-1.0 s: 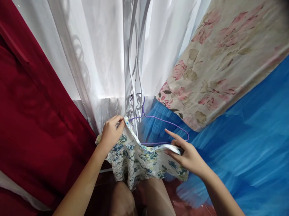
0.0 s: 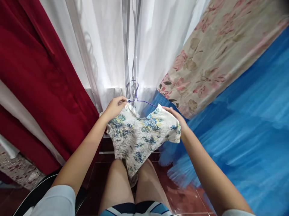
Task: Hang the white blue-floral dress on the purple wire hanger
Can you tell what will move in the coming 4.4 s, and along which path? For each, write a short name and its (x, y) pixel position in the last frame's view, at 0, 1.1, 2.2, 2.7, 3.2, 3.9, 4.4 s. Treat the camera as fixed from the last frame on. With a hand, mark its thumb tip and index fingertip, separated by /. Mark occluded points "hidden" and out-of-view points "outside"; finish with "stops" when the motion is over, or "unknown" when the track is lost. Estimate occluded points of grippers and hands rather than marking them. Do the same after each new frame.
white blue-floral dress: (139, 137) (138, 129) hidden hidden (127, 145) (129, 137) (127, 136)
purple wire hanger: (138, 103) (139, 100) hidden hidden (125, 101) stops
left hand: (127, 103)/(128, 103) (120, 109)/(119, 110) unknown
right hand: (167, 107)/(158, 110) (163, 107)/(161, 110) (182, 173)/(158, 153) unknown

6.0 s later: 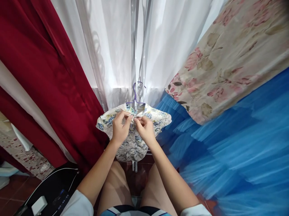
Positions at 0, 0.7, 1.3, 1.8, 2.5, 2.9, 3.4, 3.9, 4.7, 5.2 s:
white blue-floral dress: (133, 135) (134, 144) (150, 167) (155, 170) (129, 149) (136, 143) (139, 142) (139, 141) (129, 142) (119, 164)
purple wire hanger: (135, 104) (135, 104) (135, 104) (135, 104) (135, 104) (135, 104) (134, 106) (135, 103) (106, 103) (132, 140)
right hand: (135, 120)/(137, 124) (140, 145)/(143, 151) (155, 145)/(142, 154) (179, 144)/(169, 143) (148, 114)/(147, 114) (155, 115)/(150, 113) (155, 113)/(151, 117) (169, 119)/(160, 121) (150, 160)/(135, 136) (156, 158)/(163, 135)

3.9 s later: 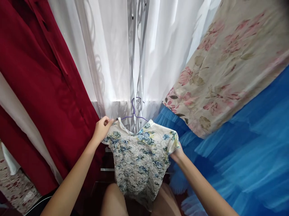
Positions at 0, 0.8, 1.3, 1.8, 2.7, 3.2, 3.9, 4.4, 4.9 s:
white blue-floral dress: (140, 159) (130, 163) (118, 191) (144, 165) (135, 161) (136, 161) (139, 154) (142, 150) (138, 154)
purple wire hanger: (134, 119) (106, 123) (132, 161) (155, 122) (142, 121) stops
left hand: (114, 121)/(112, 123) (108, 119)/(110, 125) (168, 148)/(167, 144) (110, 143)/(124, 142) unknown
right hand: (169, 133)/(160, 135) (154, 188)/(136, 157) (159, 180)/(164, 153) (177, 146)/(178, 125) (147, 181)/(146, 176) (137, 177)/(137, 184) (143, 183)/(148, 196) (150, 164)/(150, 172) (150, 131)/(147, 135)

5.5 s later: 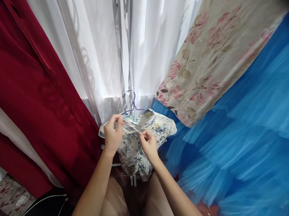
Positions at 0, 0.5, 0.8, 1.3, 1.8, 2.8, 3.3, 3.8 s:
white blue-floral dress: (135, 141) (141, 147) (153, 153) (146, 182) (141, 182) (135, 144) (135, 150) (132, 151)
left hand: (121, 120)/(123, 120) (118, 139)/(121, 143) (141, 151)/(144, 154) (147, 163)/(144, 146) (115, 171)/(110, 171) (114, 123)/(116, 120) unknown
right hand: (140, 133)/(142, 138) (151, 146)/(152, 152) (165, 158)/(167, 163) (149, 160)/(139, 172) (151, 161)/(151, 165) (156, 116)/(154, 114) (152, 121)/(146, 125) (165, 123)/(155, 128)

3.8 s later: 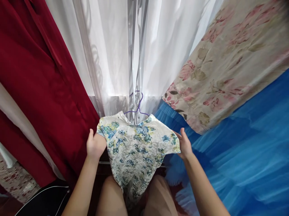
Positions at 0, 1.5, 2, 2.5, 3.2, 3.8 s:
white blue-floral dress: (136, 153) hidden (126, 160) (127, 155) (134, 145) (131, 150)
purple wire hanger: (138, 114) hidden (130, 115) stops

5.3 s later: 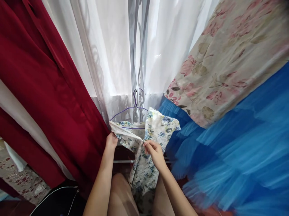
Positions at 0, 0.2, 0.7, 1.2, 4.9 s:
white blue-floral dress: (147, 144) (149, 146) (147, 171) (178, 173) hidden
left hand: (116, 130)/(116, 131) (120, 136)/(120, 137) (148, 146)/(150, 148) (171, 178)/(171, 168) unknown
right hand: (145, 142)/(143, 148) (151, 146)/(149, 152) (156, 167)/(154, 159) (180, 142)/(180, 146) unknown

